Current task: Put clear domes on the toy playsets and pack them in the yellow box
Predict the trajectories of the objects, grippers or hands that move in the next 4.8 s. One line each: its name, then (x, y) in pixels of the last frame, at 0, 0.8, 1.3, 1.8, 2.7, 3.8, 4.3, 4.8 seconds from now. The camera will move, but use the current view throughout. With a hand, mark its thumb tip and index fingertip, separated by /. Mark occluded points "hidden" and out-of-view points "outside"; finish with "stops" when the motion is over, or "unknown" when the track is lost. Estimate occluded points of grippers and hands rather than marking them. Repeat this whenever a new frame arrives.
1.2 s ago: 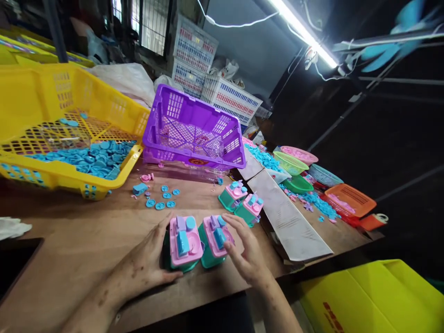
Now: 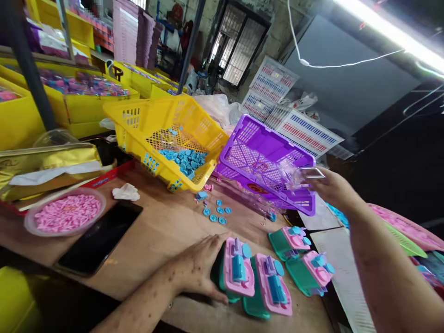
pink and teal toy playset: (234, 270) (233, 270) (232, 272) (231, 271) (234, 269) (230, 270) (231, 269) (200, 240)
clear plastic dome: hidden (253, 246) (255, 256) (259, 258) (239, 258) (232, 263) (235, 264) (202, 230)
left hand: (228, 312)/(234, 238) (225, 315)/(236, 236) (224, 314)/(232, 237) (227, 312)/(234, 238) (228, 305)/(234, 237) (226, 297)/(231, 241) (224, 301)/(230, 242) (197, 261)/(196, 209)

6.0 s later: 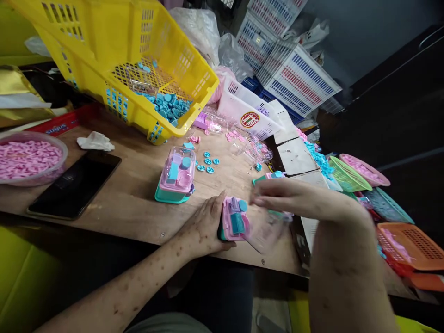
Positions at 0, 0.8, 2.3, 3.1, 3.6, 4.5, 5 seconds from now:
pink and teal toy playset: (234, 220) (234, 220) (203, 188) stops
pink and teal toy playset: (268, 179) (268, 179) (268, 179) (268, 179) (263, 186) (249, 223) (247, 222)
clear plastic dome: (266, 229) (239, 216) (206, 180) stops
clear plastic dome: hidden hidden hidden (276, 236) (310, 273) (275, 205) (259, 211)
left hand: (232, 245)/(229, 192) (231, 242)/(230, 194) (211, 231)/(220, 227) (264, 202)/(264, 183) (263, 202)/(255, 176) (241, 245)/(241, 196) (241, 244)/(243, 198)
right hand: (251, 200)/(254, 209) (231, 218)/(229, 196) (227, 155)/(221, 158) (292, 227)/(291, 224) (341, 258)/(323, 251) (269, 206)/(268, 191) (245, 208)/(244, 195)

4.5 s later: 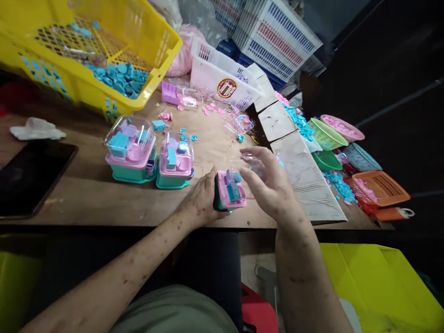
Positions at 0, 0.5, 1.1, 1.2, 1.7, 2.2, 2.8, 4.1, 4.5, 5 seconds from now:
pink and teal toy playset: (230, 191) (229, 188) (227, 190) (229, 189) (229, 190) (229, 190) (222, 194) (207, 160) stops
pink and teal toy playset: (279, 162) (279, 162) (279, 162) (279, 162) (279, 162) (279, 162) (279, 162) (245, 195) stops
clear plastic dome: (254, 169) (230, 180) (230, 182) (231, 183) (231, 185) (231, 186) (230, 187) (211, 152) stops
clear plastic dome: (241, 125) (241, 125) (241, 125) (241, 125) (241, 125) (241, 125) (241, 125) (242, 119) (273, 195) (264, 194)
left hand: (226, 213)/(219, 166) (227, 212)/(222, 168) (227, 213)/(223, 175) (228, 213)/(223, 175) (228, 213)/(224, 176) (227, 214)/(223, 173) (221, 211)/(217, 196) (240, 220)/(231, 173) (240, 212)/(239, 174) (243, 214)/(239, 175)
right hand: (242, 168)/(241, 154) (222, 176)/(220, 164) (225, 175)/(220, 168) (227, 173)/(222, 169) (223, 173)/(220, 170) (227, 173)/(221, 169) (223, 158)/(220, 161) (236, 123)/(238, 120) (286, 163)/(264, 172) (263, 173)/(255, 171)

